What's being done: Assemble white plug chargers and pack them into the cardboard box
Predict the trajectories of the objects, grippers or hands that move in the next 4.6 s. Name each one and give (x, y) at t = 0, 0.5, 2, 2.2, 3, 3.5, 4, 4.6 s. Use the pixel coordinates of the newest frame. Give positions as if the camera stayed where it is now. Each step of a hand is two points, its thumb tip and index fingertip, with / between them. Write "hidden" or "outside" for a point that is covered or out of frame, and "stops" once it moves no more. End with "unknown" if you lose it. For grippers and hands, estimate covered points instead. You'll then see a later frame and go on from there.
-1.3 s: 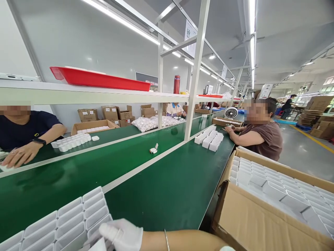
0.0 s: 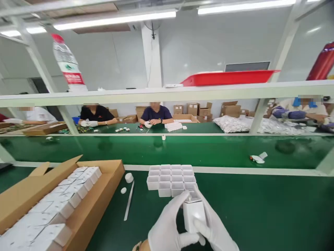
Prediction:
white plug charger: (194, 213) (190, 216) (193, 215) (192, 216) (197, 218) (197, 217) (198, 218) (201, 212)
left hand: (197, 227)/(186, 186) (188, 200)/(187, 200) (185, 196)/(191, 200) (186, 197)/(192, 201) (188, 200)/(193, 205) (189, 199)/(192, 204) (188, 201)/(192, 205) (209, 241)/(200, 194)
right hand: (195, 208)/(194, 180) (187, 226)/(192, 185) (191, 215)/(189, 199) (192, 214)/(190, 197) (196, 204)/(191, 198) (198, 202)/(191, 195) (198, 202)/(192, 195) (202, 197)/(196, 196)

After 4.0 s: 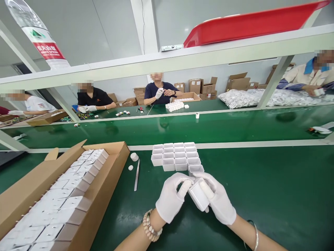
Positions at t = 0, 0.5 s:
white plug charger: (199, 195) (202, 189)
left hand: (190, 180)/(194, 183) (210, 213)/(202, 173)

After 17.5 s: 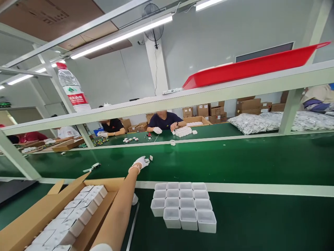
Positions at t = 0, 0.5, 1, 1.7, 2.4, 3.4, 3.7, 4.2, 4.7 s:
circuit board with white plug cap: (149, 160) (154, 169) (164, 188) (189, 238) (192, 250) (188, 250) (202, 242) (200, 247) outside

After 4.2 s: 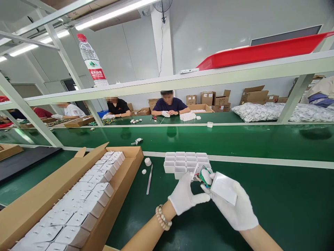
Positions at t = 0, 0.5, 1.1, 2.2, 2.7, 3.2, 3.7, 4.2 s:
open white charger housing: (224, 189) (221, 199) (211, 196) (210, 200) (210, 201) (209, 201) (208, 201) (209, 198)
circuit board with white plug cap: (202, 177) (198, 187) (193, 187) (206, 209) (206, 209) (206, 206) (208, 206) (210, 203)
left hand: (211, 198)/(206, 177) (202, 200)/(202, 175) (201, 208)/(195, 171) (213, 221)/(216, 192) (216, 222)/(215, 191) (216, 215)/(216, 189) (216, 216)/(218, 190) (218, 219)/(214, 183)
right hand: (231, 178)/(215, 174) (228, 188)/(209, 186) (197, 204)/(203, 179) (205, 192)/(203, 189) (202, 193)/(201, 186) unknown

